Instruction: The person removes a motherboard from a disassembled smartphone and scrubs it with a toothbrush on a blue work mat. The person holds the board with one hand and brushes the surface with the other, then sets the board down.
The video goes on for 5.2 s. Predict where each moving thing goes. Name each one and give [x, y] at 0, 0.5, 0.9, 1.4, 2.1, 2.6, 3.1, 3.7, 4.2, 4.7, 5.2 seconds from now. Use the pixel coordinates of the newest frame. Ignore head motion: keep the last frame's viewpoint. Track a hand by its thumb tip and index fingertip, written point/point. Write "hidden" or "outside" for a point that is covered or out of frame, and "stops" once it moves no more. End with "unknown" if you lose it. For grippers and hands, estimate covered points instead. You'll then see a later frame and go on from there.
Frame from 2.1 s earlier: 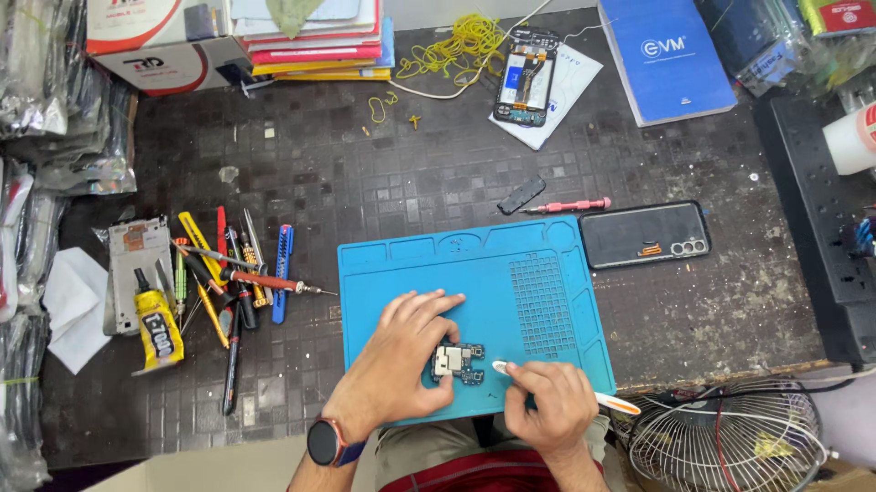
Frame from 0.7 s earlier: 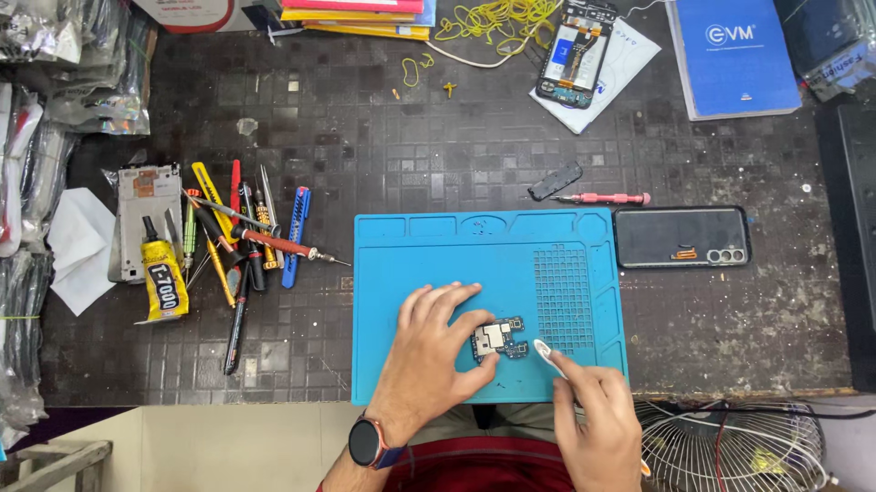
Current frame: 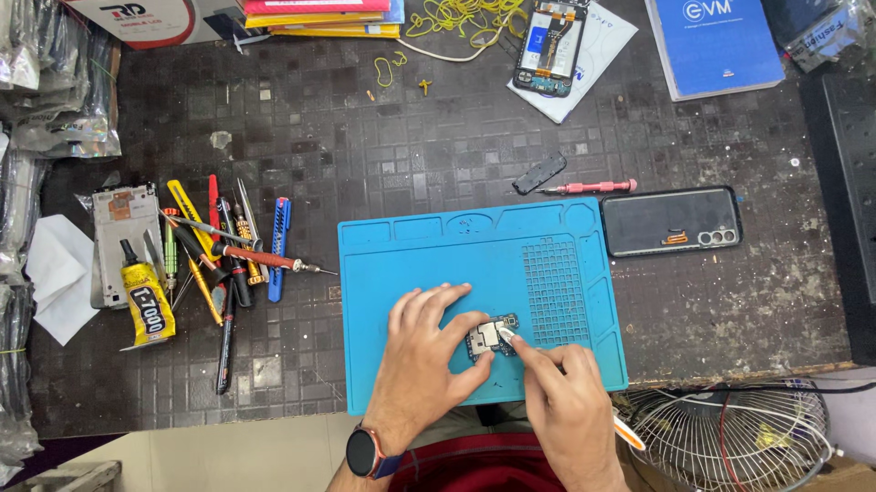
white and orange toothbrush: [569, 387] [578, 393] [579, 393] [581, 381] [575, 374] [582, 334] [580, 318] [572, 320] [576, 319] [588, 317] [591, 317]
left hand: [489, 356]/[482, 321] [488, 356]/[482, 321] [488, 356]/[482, 323] [489, 358]/[482, 323] [487, 357]/[483, 323] [487, 359]/[482, 323] [487, 360]/[468, 328] [489, 362]/[468, 338] stops
right hand: [529, 370]/[518, 338] [533, 371]/[520, 339] [533, 373]/[517, 342] [536, 369]/[522, 339] [534, 355]/[520, 323] [539, 343]/[513, 321] [537, 334]/[512, 314] [531, 335]/[504, 315] [527, 334]/[504, 316] [543, 332]/[515, 314] [545, 333]/[516, 313]

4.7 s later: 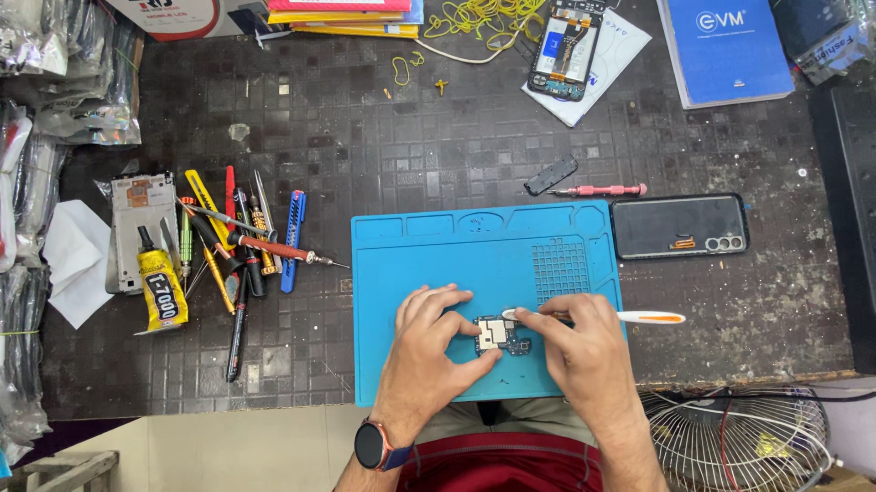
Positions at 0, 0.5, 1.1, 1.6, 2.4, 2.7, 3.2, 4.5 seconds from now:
white and orange toothbrush: [593, 316] [595, 315] [598, 318] [583, 315] [621, 319] [608, 353] [576, 387] [573, 390]
right hand: [547, 330]/[521, 310] [549, 331]/[522, 310] [553, 331]/[527, 310] [541, 331]/[515, 312] [575, 326]/[553, 306] [571, 337]/[563, 312] [542, 375]/[530, 341] [538, 377]/[523, 344]

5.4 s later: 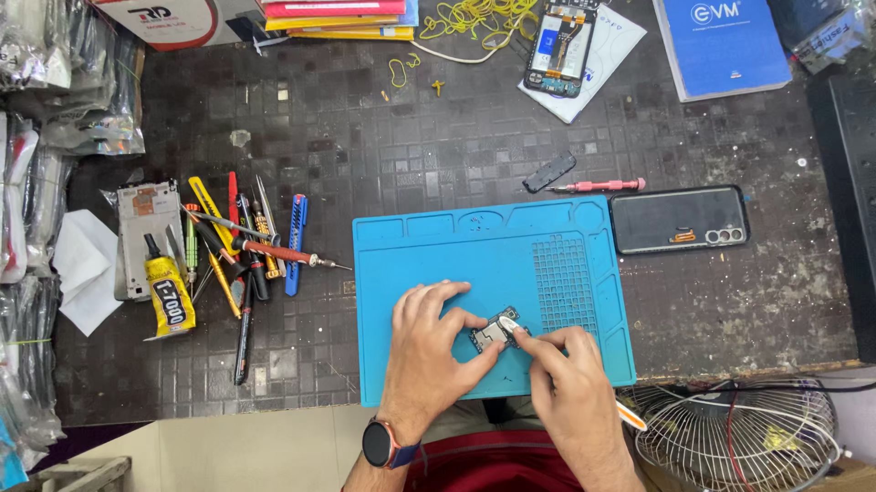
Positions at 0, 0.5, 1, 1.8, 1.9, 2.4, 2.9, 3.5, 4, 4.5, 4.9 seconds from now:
white and orange toothbrush: [572, 373] [575, 377] [581, 382] [591, 404] [595, 413] [589, 382] [576, 362] [561, 381] [570, 375] [573, 378] [577, 381]
left hand: [497, 346]/[476, 325] [498, 346]/[477, 325] [497, 346]/[477, 324] [497, 344]/[476, 326] [496, 344]/[475, 327] [488, 341]/[472, 335] [499, 348]/[482, 302] [500, 351]/[481, 309] stops
right hand: [535, 359]/[521, 328] [539, 366]/[524, 335] [542, 368]/[527, 337] [555, 390]/[542, 357] [558, 397]/[544, 364] [553, 366]/[542, 335] [541, 350]/[528, 317] [529, 373]/[516, 334] [536, 367]/[519, 332] [538, 369]/[517, 334] [541, 371]/[520, 334]

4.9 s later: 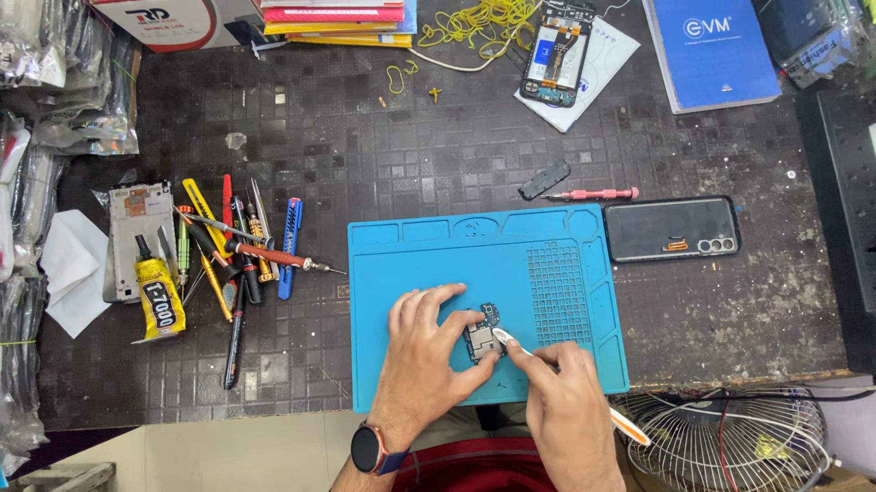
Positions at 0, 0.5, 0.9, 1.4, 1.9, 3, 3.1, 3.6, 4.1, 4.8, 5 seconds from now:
smartphone motherboard: [483, 335] [482, 335] [481, 336] [482, 333] [478, 326] [468, 337] [463, 343] [460, 337] [468, 343] [463, 331] [473, 336]
white and orange toothbrush: [569, 385] [569, 381] [570, 382] [582, 373] [574, 364] [586, 391] [587, 395] [567, 395] [551, 396] [551, 396] [557, 391]
left hand: [492, 355]/[477, 317] [492, 356]/[477, 316] [491, 357]/[478, 317] [490, 354]/[477, 316] [465, 350]/[491, 317] [480, 354]/[468, 318] [479, 350]/[459, 323] [477, 332]/[466, 302] [460, 316]/[451, 318] [430, 332]/[440, 301] [442, 342]/[458, 311]
right hand: [534, 376]/[512, 339] [537, 377]/[513, 343] [539, 379]/[515, 345] [552, 363]/[535, 330] [541, 354]/[524, 325] [548, 381]/[535, 351] [548, 386]/[534, 358] [524, 400]/[504, 378] [516, 402]/[501, 375] [521, 399]/[500, 343] [529, 392]/[520, 332]

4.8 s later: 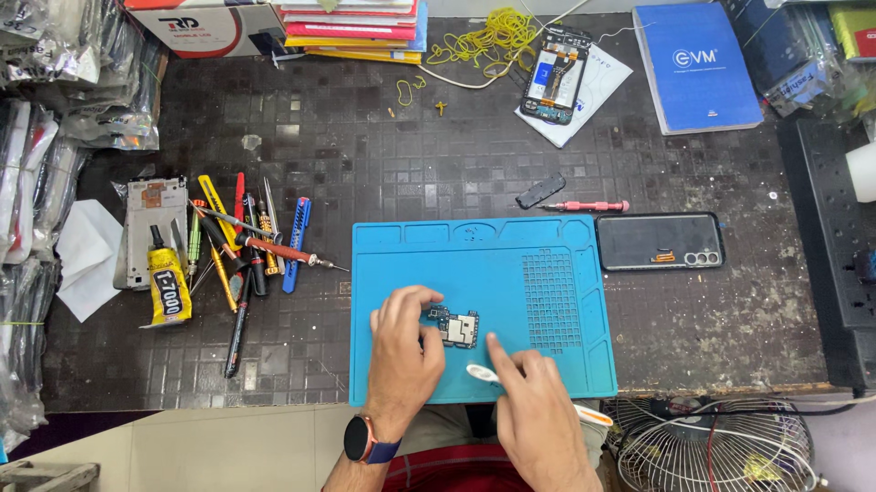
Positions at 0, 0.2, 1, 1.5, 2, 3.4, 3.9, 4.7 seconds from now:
smartphone motherboard: [456, 328] [465, 333] [469, 333] [471, 334] stops
white and orange toothbrush: [538, 395] [543, 391] [598, 371] [557, 374] [532, 359] [550, 352] stops
left hand: [425, 328]/[435, 298] [436, 338]/[452, 309] [462, 355]/[468, 318] [446, 360]/[468, 318] [446, 358]/[466, 319] [441, 344]/[466, 320] stops
right hand: [509, 398]/[491, 343] [517, 392]/[510, 333] [594, 379]/[600, 352] [566, 390]/[551, 356] [537, 378]/[507, 342] [554, 370]/[521, 336] stops

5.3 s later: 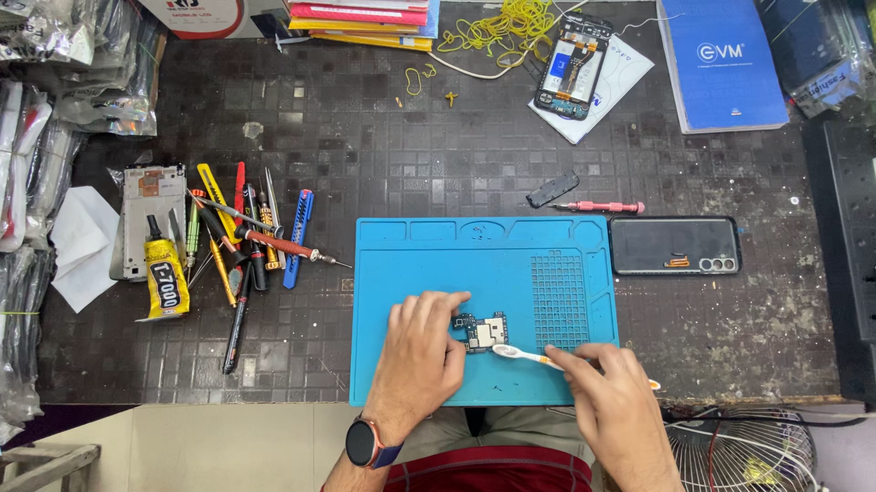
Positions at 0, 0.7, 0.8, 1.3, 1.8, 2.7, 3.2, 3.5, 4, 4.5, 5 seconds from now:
white and orange toothbrush: [572, 368] [548, 357] [540, 354] [541, 355] [557, 354] [554, 382] [539, 369] [551, 380] [553, 376] [564, 379] [532, 387]
left hand: [444, 341]/[461, 295] [469, 368]/[469, 296] [468, 366]/[469, 296] [470, 367]/[472, 301] [470, 364]/[473, 306] [491, 371]/[481, 311] [497, 369]/[494, 313] [498, 367]/[485, 325] [512, 388]/[466, 345] [492, 371]/[475, 312] [503, 379]/[471, 310]
right hand: [574, 383]/[551, 348] [547, 377]/[523, 339] [541, 375]/[516, 338] [541, 370]/[514, 338] [559, 371]/[530, 338] [551, 394]/[543, 363] [538, 383]/[528, 353] [552, 393]/[541, 359] [553, 387]/[544, 356] [566, 394]/[552, 351] [539, 407]/[514, 361]

